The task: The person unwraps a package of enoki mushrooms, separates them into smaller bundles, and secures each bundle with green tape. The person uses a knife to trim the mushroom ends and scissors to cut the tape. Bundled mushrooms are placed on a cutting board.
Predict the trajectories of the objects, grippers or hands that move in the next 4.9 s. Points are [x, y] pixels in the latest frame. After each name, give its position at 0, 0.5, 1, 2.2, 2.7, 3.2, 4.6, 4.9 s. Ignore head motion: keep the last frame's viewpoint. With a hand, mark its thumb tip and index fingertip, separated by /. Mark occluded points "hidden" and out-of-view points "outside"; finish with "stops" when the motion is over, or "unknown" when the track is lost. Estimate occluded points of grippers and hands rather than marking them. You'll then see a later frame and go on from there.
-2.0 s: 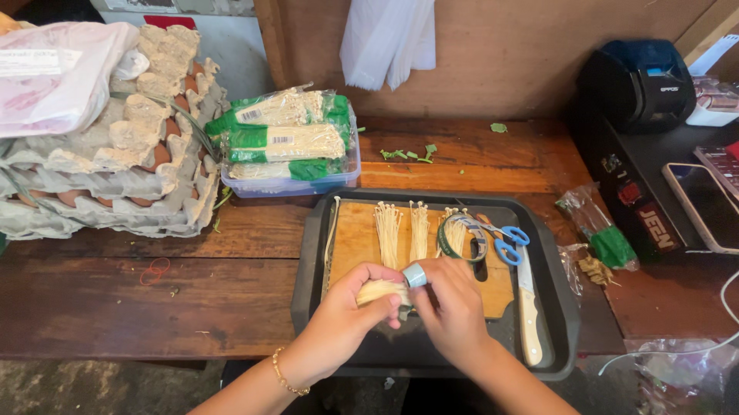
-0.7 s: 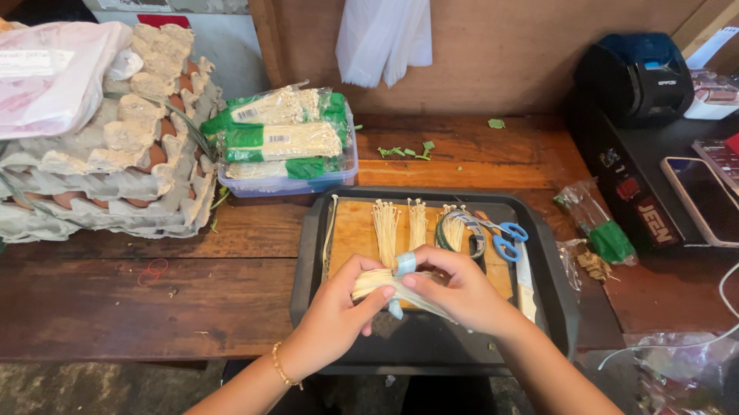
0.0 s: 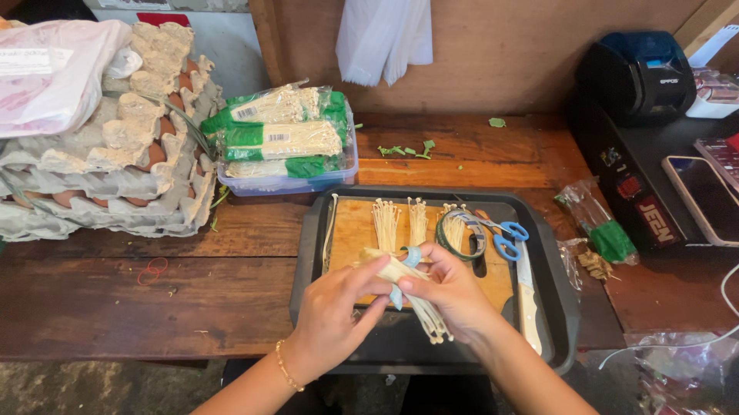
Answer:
enoki mushroom bundle with green tape: [405, 282] [398, 287] [392, 289] [389, 260] [388, 258] [383, 272] [397, 302] [395, 298]
left hand: [387, 301]/[383, 257] [386, 309]/[393, 292] [379, 293]/[356, 245] [377, 275]/[354, 234] [375, 280]/[341, 223] [375, 284]/[352, 221] [392, 300]/[384, 294] [387, 295]/[376, 289]
right hand: [405, 281]/[408, 263] [400, 293]/[401, 280] [395, 291]/[394, 280] [391, 280]/[392, 262] [398, 283]/[392, 260] [391, 294]/[384, 270] [400, 267]/[409, 233] [409, 269]/[417, 234]

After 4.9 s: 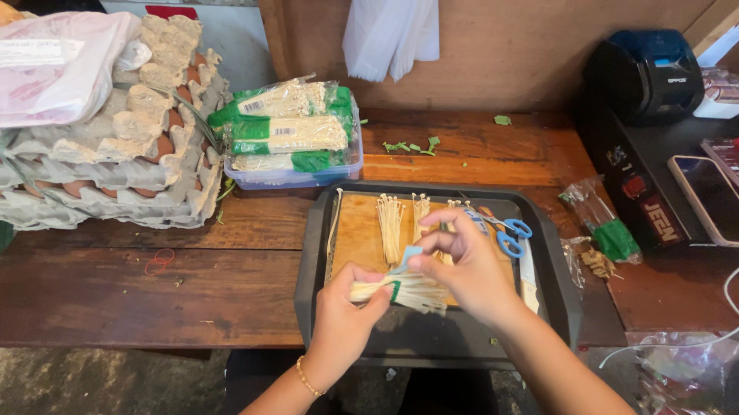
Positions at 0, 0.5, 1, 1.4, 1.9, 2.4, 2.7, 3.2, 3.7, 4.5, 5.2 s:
enoki mushroom bundle with green tape: [400, 290] [399, 274] [410, 261] [414, 265] [409, 265] [396, 247] [408, 261] [327, 227] stops
roll of green tape: [476, 220] [476, 220] [476, 220] [476, 220] [476, 220] [476, 220] [476, 220] [476, 220] [455, 224] [507, 261] [493, 275]
left hand: [390, 289]/[380, 283] [384, 269]/[383, 264] [390, 267]/[398, 246] [399, 274]/[399, 252] [385, 253]/[387, 269] [373, 271]/[386, 274] [378, 293]/[399, 297] [252, 269]/[258, 259] [337, 250]/[340, 235] [460, 286]/[481, 276] [441, 310]/[458, 301]
right hand: [413, 264]/[422, 230] [403, 299]/[413, 281] [417, 288]/[434, 269] [423, 291]/[449, 264] [419, 281]/[418, 279] [425, 294]/[431, 266] [404, 278]/[387, 277] [319, 232]/[329, 234] [464, 256]/[466, 243] [505, 252]/[498, 273] [484, 271]/[486, 290]

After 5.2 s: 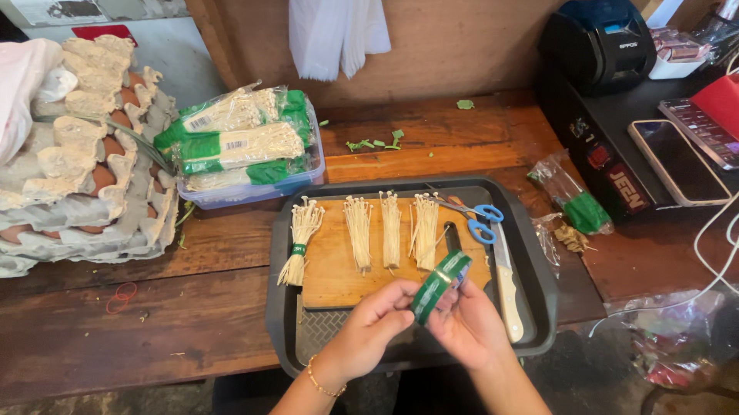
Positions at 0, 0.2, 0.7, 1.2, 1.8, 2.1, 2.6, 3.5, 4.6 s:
roll of green tape: [440, 286] [431, 282] [389, 304] [369, 312] [366, 309] [363, 308] [362, 304] [374, 273] [383, 277]
left hand: [410, 315]/[427, 304] [411, 305]/[421, 286] [388, 297]/[378, 291] [381, 308]/[365, 304] [384, 315]/[367, 310] [379, 311]/[361, 304] [380, 306]/[364, 299] [364, 297]/[360, 273] [359, 300]/[349, 284]
right hand: [456, 267]/[458, 286] [460, 263]/[444, 256] [420, 307]/[407, 307] [400, 313]/[383, 323] [399, 319]/[384, 330] [396, 311]/[379, 319] [392, 314]/[379, 316] [374, 308]/[373, 292] [377, 307]/[376, 287]

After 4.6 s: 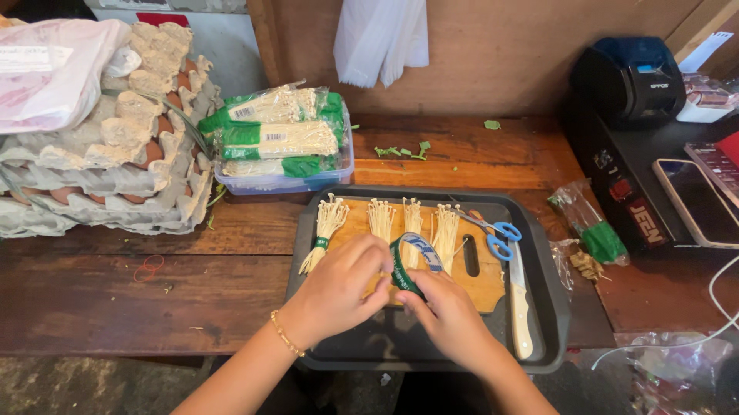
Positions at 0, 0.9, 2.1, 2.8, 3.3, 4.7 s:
roll of green tape: [416, 266] [417, 274] [424, 269] [429, 264] [431, 262] [333, 268]
left hand: [387, 288]/[381, 271] [396, 285]/[389, 259] [396, 278]/[393, 269] [395, 297]/[394, 288] [415, 279]/[423, 243] [332, 320]/[312, 289]
right hand: [399, 299]/[399, 280] [402, 319]/[400, 287] [409, 309]/[403, 287] [420, 302]/[412, 273] [417, 304]/[410, 281] [333, 282]/[343, 249]

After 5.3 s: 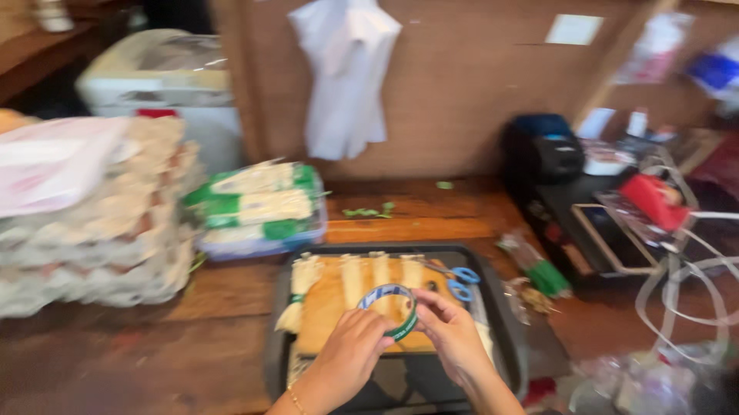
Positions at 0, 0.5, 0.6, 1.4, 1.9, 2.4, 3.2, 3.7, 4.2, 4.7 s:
roll of green tape: [387, 312] [379, 310] [379, 312] [366, 301] [365, 300] [363, 312] [346, 313] [350, 324] [322, 345] [261, 382]
left hand: [392, 344]/[396, 331] [378, 349]/[382, 335] [381, 351]/[384, 336] [370, 343]/[374, 324] [361, 343]/[372, 327] [366, 357]/[367, 343] [360, 353]/[360, 337] [361, 365]/[360, 348] [340, 386]/[335, 369] [302, 400]/[285, 380]
right hand: [423, 308]/[413, 295] [413, 304]/[413, 308] [413, 305]/[413, 308] [401, 291]/[394, 281] [402, 299]/[400, 293] [401, 319]/[407, 319] [396, 312]/[380, 287] [388, 320]/[384, 312] [365, 333]/[357, 324] [344, 385]/[339, 392]

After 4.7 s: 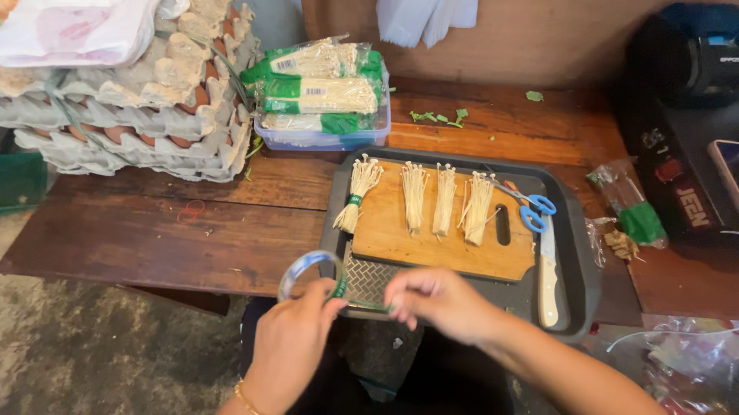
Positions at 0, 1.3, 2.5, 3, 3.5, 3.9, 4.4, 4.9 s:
roll of green tape: [312, 282] [362, 327] [359, 355] [355, 359] stops
blue-handled scissors: [524, 203] [524, 203] [524, 203] [520, 199] [536, 209] [463, 348] [436, 329] [430, 331]
left hand: [353, 309]/[337, 287] [362, 299]/[357, 271] [373, 322]/[368, 287] [369, 319]/[369, 310] [367, 324]/[370, 310] [359, 325]/[370, 317] [357, 321]/[367, 312] [357, 324]/[365, 303]
right hand: [395, 301]/[388, 306] [400, 271]/[385, 249] [447, 243]/[435, 219] [528, 218]/[533, 201] [523, 231]/[515, 207] [466, 366]/[464, 369] [437, 351]/[443, 350] [430, 359]/[440, 351]

